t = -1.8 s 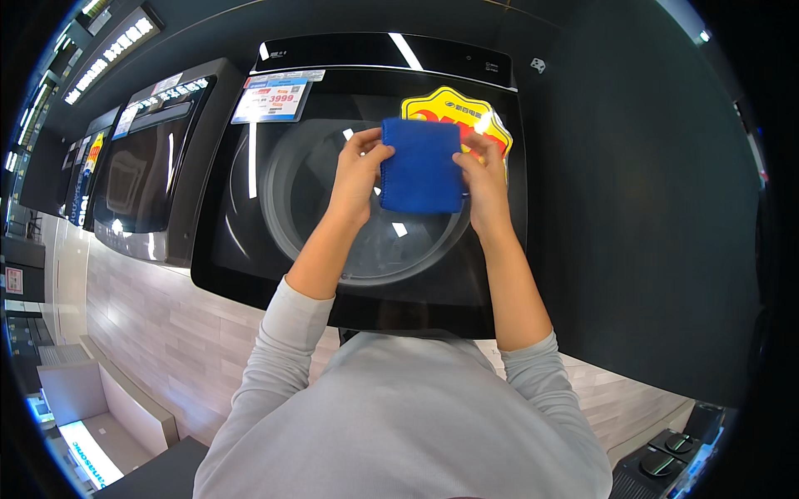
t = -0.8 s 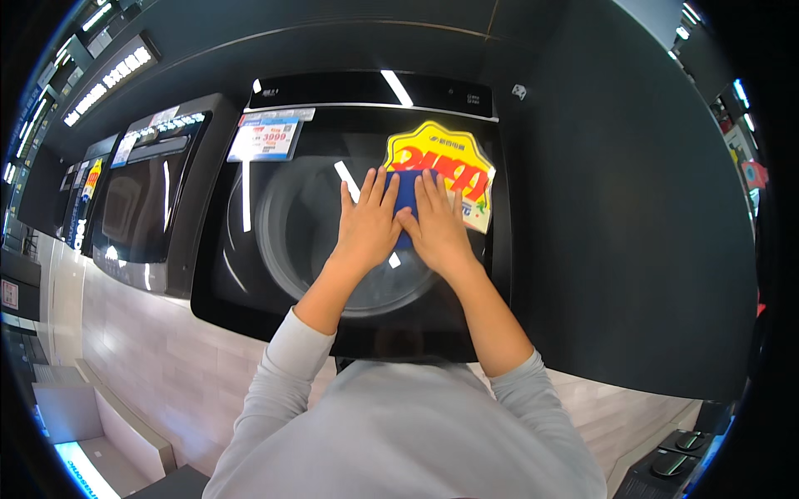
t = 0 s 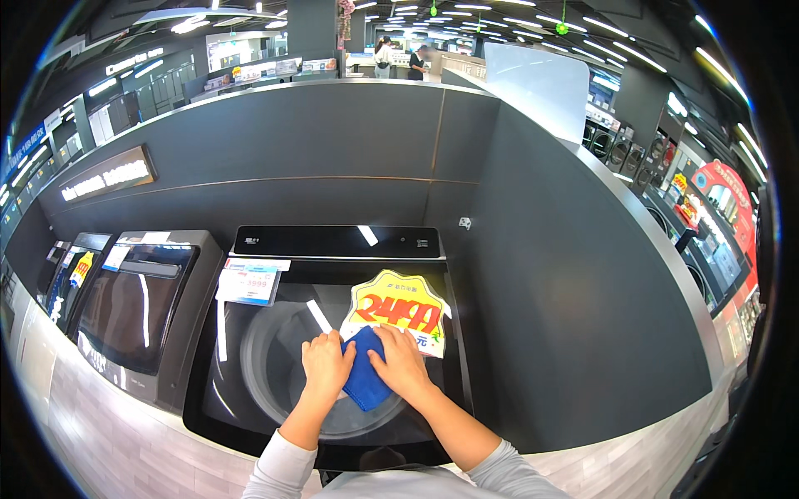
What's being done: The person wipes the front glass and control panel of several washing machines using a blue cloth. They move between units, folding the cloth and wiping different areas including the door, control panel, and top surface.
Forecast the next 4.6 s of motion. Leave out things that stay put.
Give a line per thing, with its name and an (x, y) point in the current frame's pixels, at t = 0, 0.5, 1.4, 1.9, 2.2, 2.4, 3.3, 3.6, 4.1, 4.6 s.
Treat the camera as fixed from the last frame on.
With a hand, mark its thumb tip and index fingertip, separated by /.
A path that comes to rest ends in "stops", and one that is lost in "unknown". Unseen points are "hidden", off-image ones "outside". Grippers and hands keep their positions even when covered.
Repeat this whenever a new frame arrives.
blue cloth: (367, 368) (370, 365) (369, 354) (373, 363) (371, 361) (371, 356) (364, 336) (365, 337) (369, 337) (375, 331)
left hand: (353, 346)/(339, 340) (365, 347)/(347, 339) (368, 349)/(359, 328) (348, 348)/(348, 325) (350, 345)/(347, 325) (351, 340)/(340, 320) (353, 334)/(350, 321) stops
right hand: (369, 352)/(378, 329) (381, 348)/(382, 330) (370, 358)/(374, 334) (393, 351)/(394, 330) (391, 348)/(394, 326) (391, 342)/(397, 320) (387, 325)/(396, 315) (386, 330)/(387, 325) (387, 332)/(383, 328) (398, 331)/(394, 322)

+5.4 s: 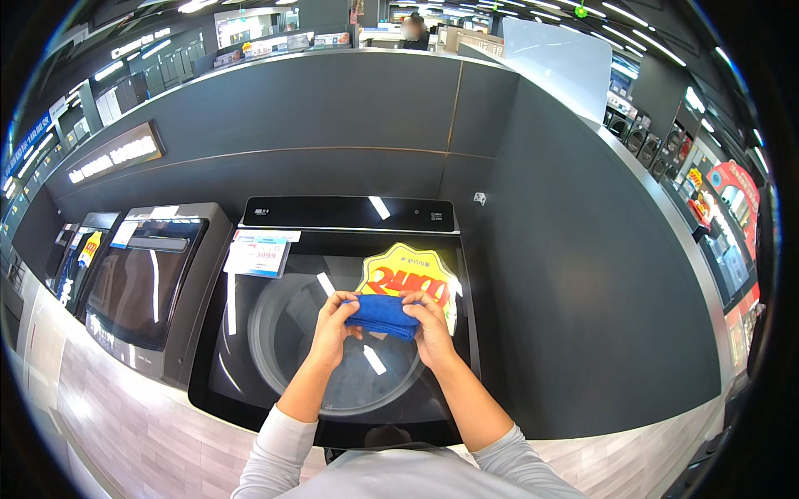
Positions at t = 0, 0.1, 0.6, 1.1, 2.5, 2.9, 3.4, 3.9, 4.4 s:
left hand: (351, 304)/(355, 300) (355, 308)/(354, 296) (359, 314)/(350, 291) stops
right hand: (406, 305)/(406, 300) (406, 306)/(411, 291) (399, 313)/(413, 281) (398, 327)/(403, 291) (397, 313)/(413, 293) stops

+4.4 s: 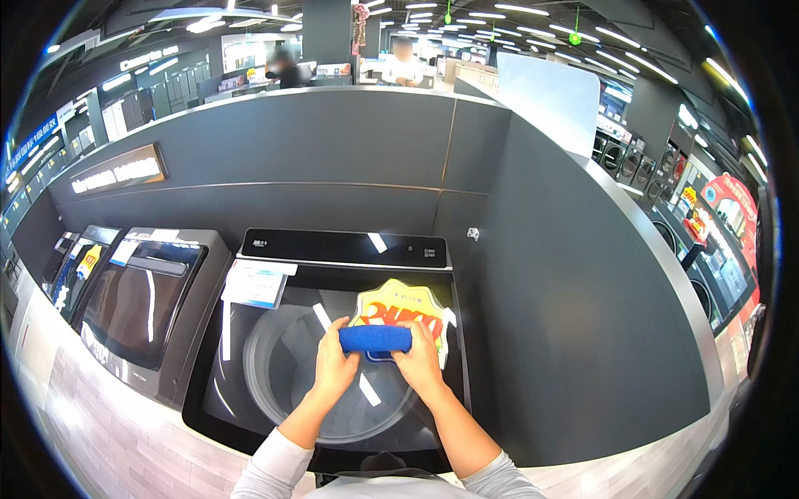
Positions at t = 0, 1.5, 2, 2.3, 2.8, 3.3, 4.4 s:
right hand: (396, 348)/(401, 326) (389, 357)/(399, 329) (392, 339)/(412, 314) (392, 344)/(407, 314) (405, 345)/(418, 311) (403, 347)/(409, 317) (399, 359)/(400, 332)

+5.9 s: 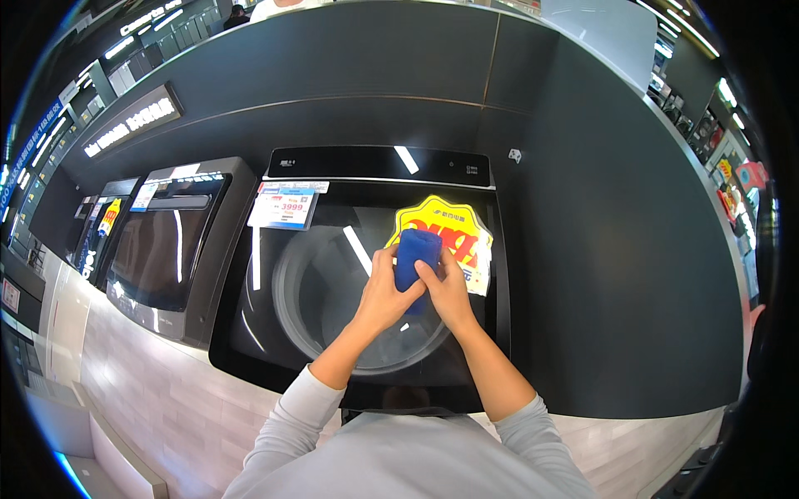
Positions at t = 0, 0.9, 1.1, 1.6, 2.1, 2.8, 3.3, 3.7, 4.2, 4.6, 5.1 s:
blue cloth: (417, 259) (495, 175) (476, 170) (340, 151) (284, 198) (271, 363) (327, 205) (329, 161) (305, 207) (285, 323) (317, 297)
left hand: (425, 280)/(399, 246) (404, 271)/(390, 251) (357, 252)/(343, 232) (268, 228)/(254, 222) (266, 214)/(255, 213) (288, 216)/(272, 208) (295, 220)/(279, 210) (292, 223)/(276, 214) (290, 218)/(278, 210) (286, 213)/(273, 204) (327, 216)/(319, 199)
right hand: (418, 262)/(423, 250) (489, 168)/(511, 166) (468, 162)/(491, 158) (334, 153)/(348, 139) (293, 202)/(282, 185) (289, 375)/(266, 357) (332, 222)/(332, 197) (335, 173)/(334, 153) (318, 220)/(304, 200) (301, 336)/(281, 313) (327, 314)/(319, 285)

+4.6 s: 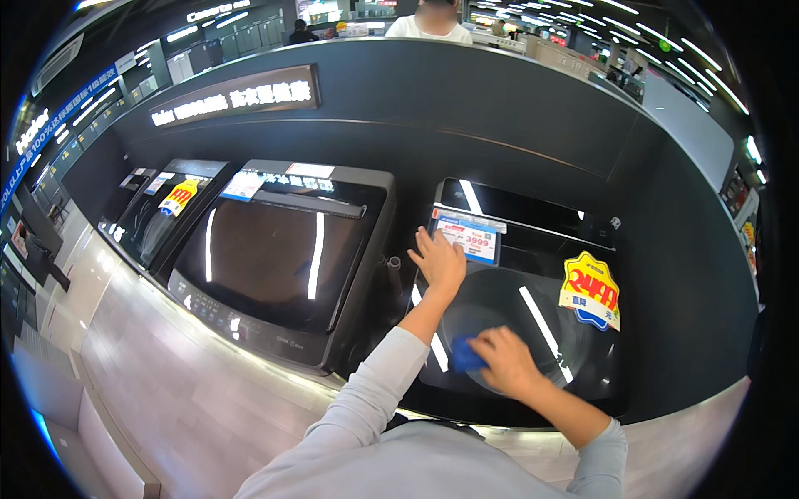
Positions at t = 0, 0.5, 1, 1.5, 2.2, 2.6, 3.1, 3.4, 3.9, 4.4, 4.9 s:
blue cloth: (471, 354) (515, 330) (518, 206) (512, 250) (503, 417) (543, 327) (536, 240) (555, 212) (550, 238) (551, 266) (559, 358)
left hand: (454, 244)/(436, 232) (493, 255)/(487, 237) (492, 259)/(488, 242) (489, 248)/(482, 237) (500, 255)/(499, 239) (536, 290)/(541, 275) (530, 247)/(537, 226) (546, 219)/(553, 205) (541, 245)/(548, 229) (542, 274)/(549, 257) (546, 370)/(557, 349)
right hand: (485, 367)/(472, 344) (525, 344)/(517, 318) (524, 219)/(523, 199) (520, 267)/(518, 245) (516, 428)/(504, 408) (550, 344)/(548, 319) (543, 245)/(541, 231) (559, 222)/(561, 207) (560, 244)/(556, 231) (557, 274)/(555, 261) (564, 366)/(566, 350)

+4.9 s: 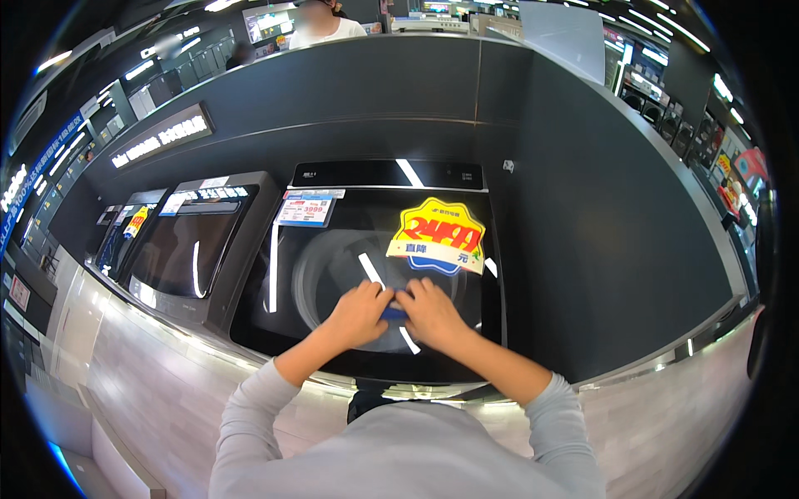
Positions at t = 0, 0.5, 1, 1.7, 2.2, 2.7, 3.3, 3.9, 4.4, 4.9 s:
blue cloth: (395, 308) (406, 361) (436, 229) (447, 174) (451, 190) (444, 224) (429, 337) (461, 255) (467, 175) (476, 200)
left hand: (382, 320)/(387, 297) (392, 371)/(399, 348) (424, 239)/(424, 222) (435, 182)/(439, 165) (439, 195)/(438, 188) (431, 232)/(433, 215) (412, 345)/(418, 323) (442, 267)/(445, 245) (450, 180)/(454, 169) (464, 207)/(461, 191)
right hand: (408, 317)/(401, 299) (423, 371)/(414, 349) (444, 240)/(447, 221) (459, 183)/(454, 163) (457, 200)/(458, 187) (455, 234)/(450, 213) (444, 347)/(437, 323) (475, 268)/(473, 246) (479, 182)/(475, 165) (484, 207)/(483, 192)

